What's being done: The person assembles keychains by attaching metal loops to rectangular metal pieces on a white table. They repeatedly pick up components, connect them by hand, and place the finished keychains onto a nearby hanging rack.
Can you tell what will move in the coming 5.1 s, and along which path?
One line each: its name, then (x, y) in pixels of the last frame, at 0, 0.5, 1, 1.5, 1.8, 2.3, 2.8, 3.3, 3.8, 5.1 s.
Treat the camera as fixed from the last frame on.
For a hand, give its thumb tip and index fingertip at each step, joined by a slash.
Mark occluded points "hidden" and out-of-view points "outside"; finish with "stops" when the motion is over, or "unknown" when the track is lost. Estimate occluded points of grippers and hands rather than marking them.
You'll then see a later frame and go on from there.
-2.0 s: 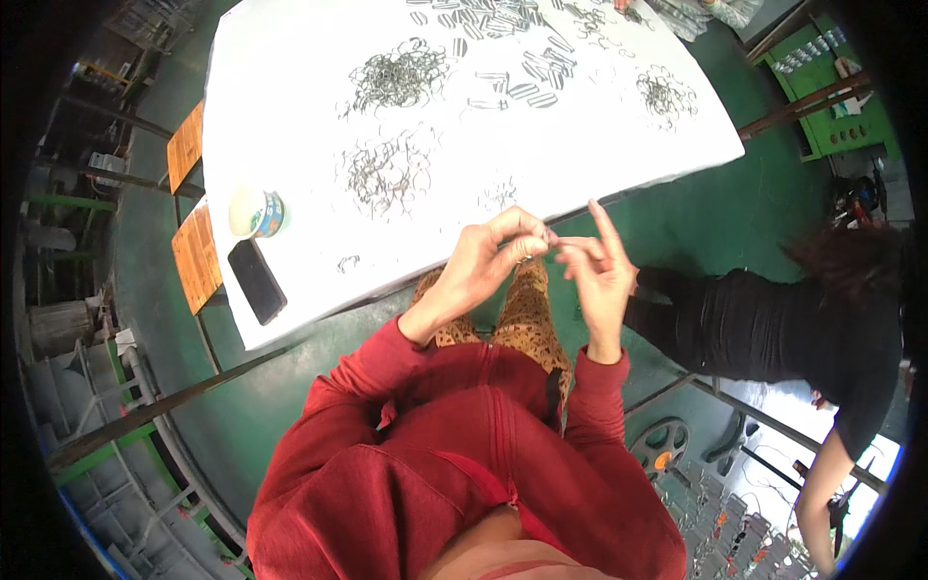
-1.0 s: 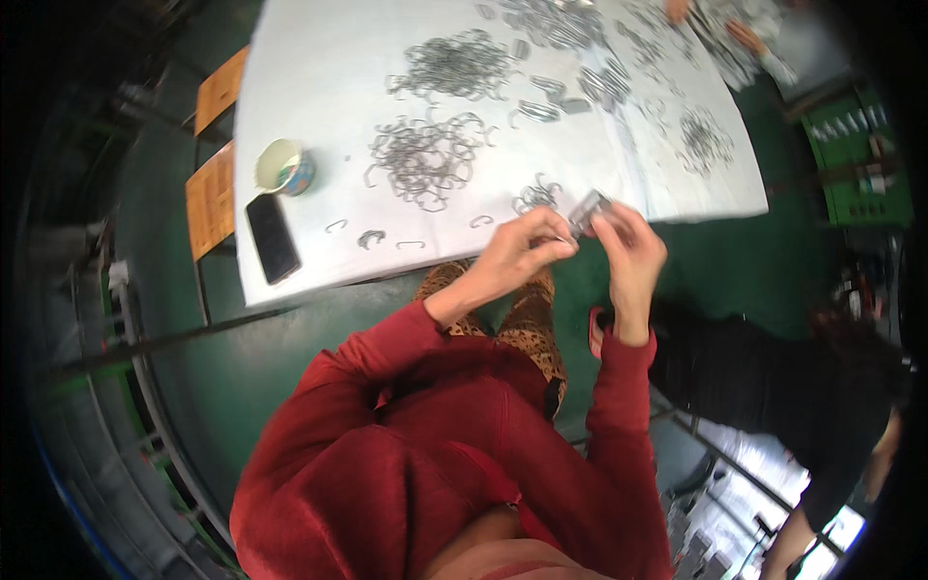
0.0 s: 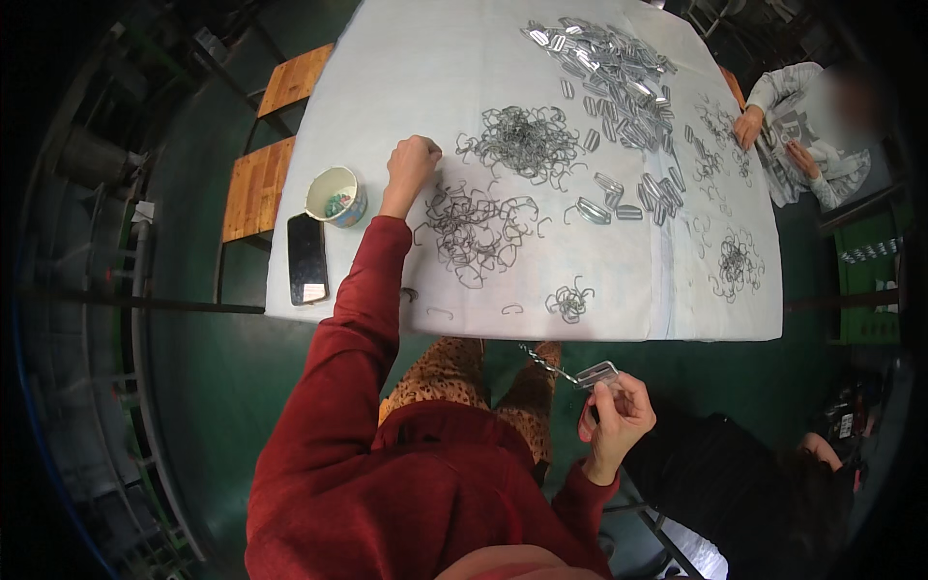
chain of metal buckles and hooks: (583, 377) (576, 387) (572, 378) (591, 387) (601, 372) (595, 382) (571, 371) (582, 375) (602, 352) (577, 351)
rectangular slotted metal buckle: (629, 213) (629, 213) (629, 213) (628, 214) (628, 214) (627, 215) (620, 251) (612, 282) (615, 341) (585, 343)
left hand: (436, 154)/(437, 151) (458, 153)/(455, 150) (551, 228)/(551, 222) (608, 375)/(614, 360) (611, 366)/(613, 357) (590, 380)/(590, 377) (570, 377)/(573, 373) (579, 375)/(582, 370) (584, 364)/(587, 357) (450, 100)/(447, 103)
right hand: (597, 386)/(611, 374) (589, 395)/(605, 383) (589, 385)/(599, 377) (616, 378)/(630, 364) (610, 375)/(659, 347) (643, 228)/(639, 207) (634, 243)/(632, 237) (615, 290)/(620, 270) (615, 355)/(631, 336) (596, 375)/(599, 352)

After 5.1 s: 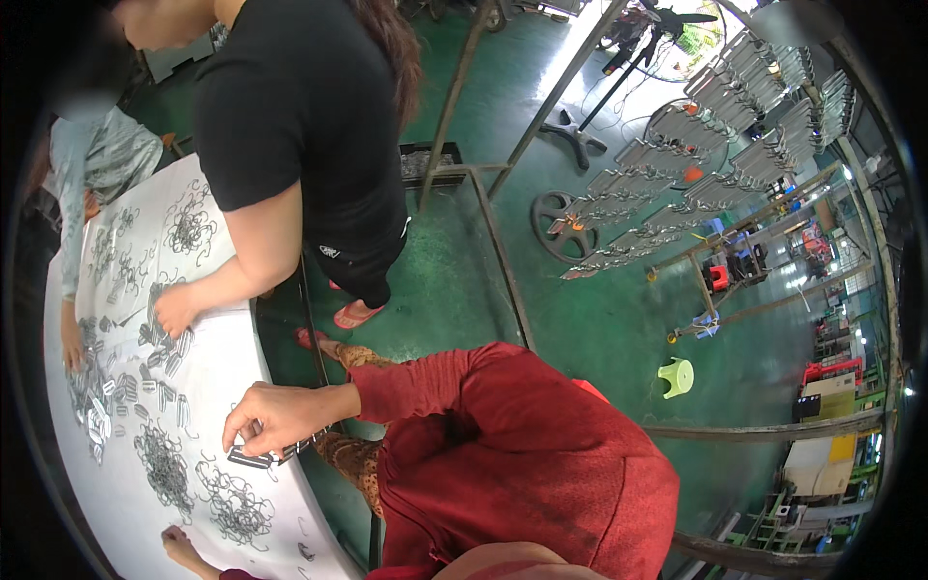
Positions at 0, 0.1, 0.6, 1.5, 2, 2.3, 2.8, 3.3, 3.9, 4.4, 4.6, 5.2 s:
chain of metal buckles and hooks: (261, 457) (269, 469) (239, 463) (526, 166) (737, 211) (739, 228) (740, 219) (777, 213) (728, 248) (728, 248) hidden hidden
rectangular slotted metal buckle: (249, 457) (256, 471) (242, 467) (696, 113) (820, 174) (826, 169) (833, 162) hidden hidden hidden hidden hidden
left hand: (175, 532)/(178, 533) (175, 538)/(178, 538) (222, 488)/(225, 485) (336, 316)/(333, 277) (304, 370)/(304, 360) (298, 379)/(292, 367) (296, 384)/(291, 372) (305, 387)/(298, 373) (355, 485)/(341, 495) (293, 537)/(290, 538) (294, 527)/(294, 534) (290, 523)/(287, 523)
right hand: (258, 456)/(244, 454) (262, 464)/(245, 462) (250, 459)/(229, 451) (737, 88)/(739, 43) (837, 169)/(840, 166) (843, 165)/(845, 168) (855, 166)/(856, 169) (853, 177)/(856, 183) (172, 389)/(139, 400) (169, 432)/(153, 420) (175, 422)/(162, 415) (194, 366)/(178, 374)

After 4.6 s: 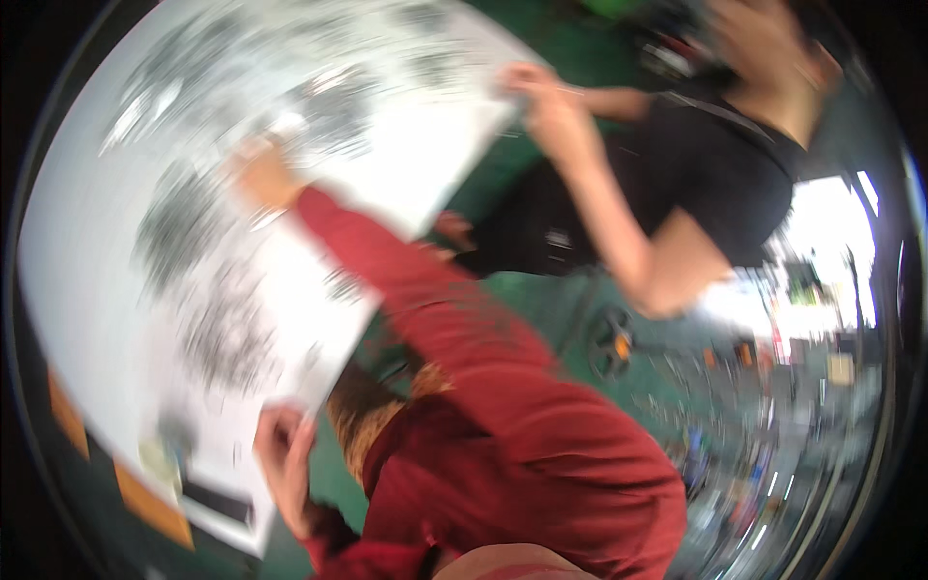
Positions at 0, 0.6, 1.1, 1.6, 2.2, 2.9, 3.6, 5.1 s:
chain of metal buckles and hooks: hidden (300, 175) (321, 278) (393, 369) (403, 359) (389, 328) (395, 345) (352, 302)
left hand: (307, 420)/(294, 425) (327, 425)/(317, 419) (316, 348)/(299, 322) (386, 365)/(374, 341) (151, 307)/(148, 304) (144, 296)/(140, 286) (380, 346)/(378, 341) (374, 355)/(368, 346)
right hand: (228, 185)/(222, 166) (323, 170)/(297, 157) (344, 273)/(324, 250) (400, 359)/(378, 333) (405, 349)/(396, 343) (401, 326)/(387, 302) (404, 335)/(391, 312) (362, 277)/(352, 257)

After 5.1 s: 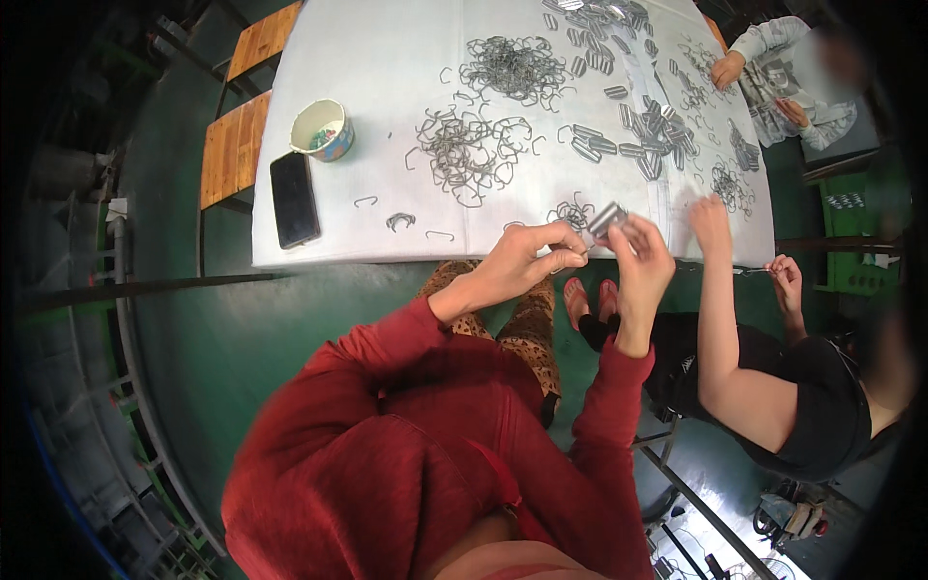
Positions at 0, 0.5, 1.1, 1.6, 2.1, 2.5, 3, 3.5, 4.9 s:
chain of metal buckles and hooks: (600, 226) (606, 249) (624, 270) (592, 285) (596, 289) (574, 285) (582, 288) (614, 262) (607, 311)
rectangular slotted metal buckle: hidden hidden (609, 145) (609, 145) (609, 145) (599, 148) (622, 242) (627, 270) (622, 313)
left hand: (579, 262)/(580, 256) (575, 269)/(577, 256) (453, 66)/(448, 64) (595, 242)/(599, 241) (602, 281)/(603, 276) (574, 274)/(574, 274) (584, 284)/(588, 279) (590, 268)/(586, 249) (455, 71)/(458, 60)
right hand: (615, 225)/(622, 211) (613, 258)/(628, 246) (629, 281)/(644, 270) (608, 292)/(616, 283) (612, 296)/(640, 268) (601, 130)/(604, 132) (621, 249)/(629, 237) (617, 291)/(629, 289) (626, 318)/(633, 316)

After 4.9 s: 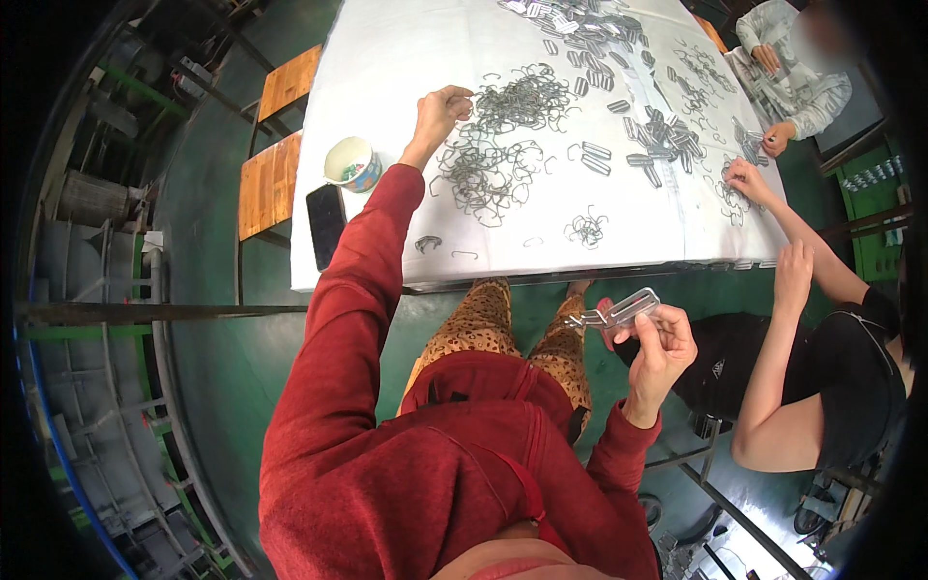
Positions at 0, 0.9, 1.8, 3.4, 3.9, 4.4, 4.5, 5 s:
chain of metal buckles and hooks: (621, 310) (619, 299) (634, 316) (783, 313) (815, 428) (814, 540) outside outside
rectangular slotted metal buckle: (632, 307) (628, 295) (663, 307) (821, 281) hidden hidden hidden hidden
left hand: (465, 104)/(466, 94) (469, 117)/(472, 114) (660, 296)/(664, 285) (831, 268)/(836, 264) unknown
right hand: (640, 315)/(646, 312) (631, 310)/(638, 301) (649, 310)/(672, 286) (788, 394)/(799, 378) unknown

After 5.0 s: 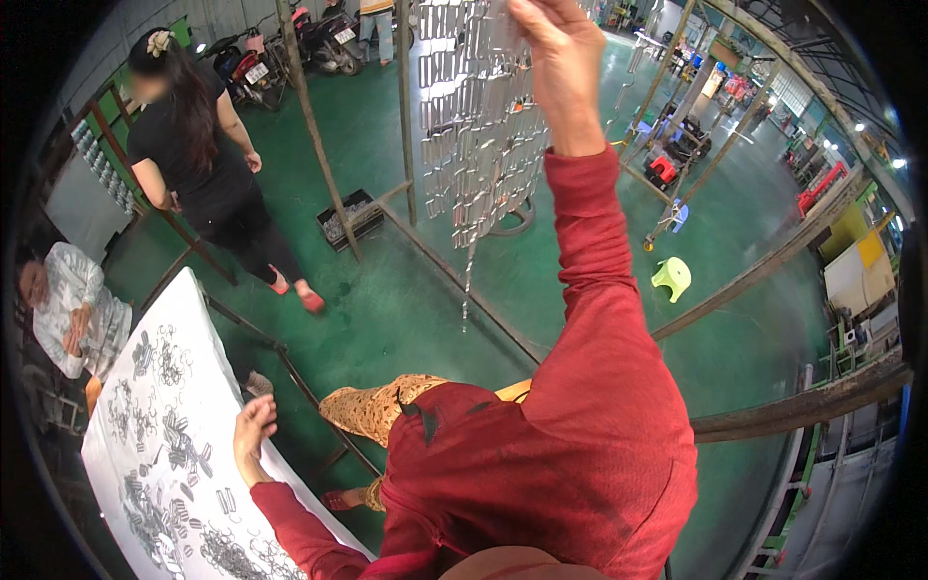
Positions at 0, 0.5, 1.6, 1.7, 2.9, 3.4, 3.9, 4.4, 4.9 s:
chain of metal buckles and hooks: (490, 152) (620, 112) (611, 141) (611, 141) (600, 171) (560, 202) (508, 241) (447, 288) (275, 380)
left hand: (267, 405)/(270, 399) (260, 419)/(255, 404) (251, 424)/(251, 412) (251, 424)/(251, 411) (273, 419)/(272, 407) (274, 415)/(273, 401) (276, 412)/(273, 399) (314, 359)/(310, 347) (288, 391)/(267, 384)
right hand: (518, 5)/outside outside (702, 22)/(708, 24) (706, 41)/(712, 44) (557, 233)/(554, 229) (573, 232)/(576, 234) (560, 237)/(564, 240) (457, 277)/(457, 276) (276, 376)/(278, 374)

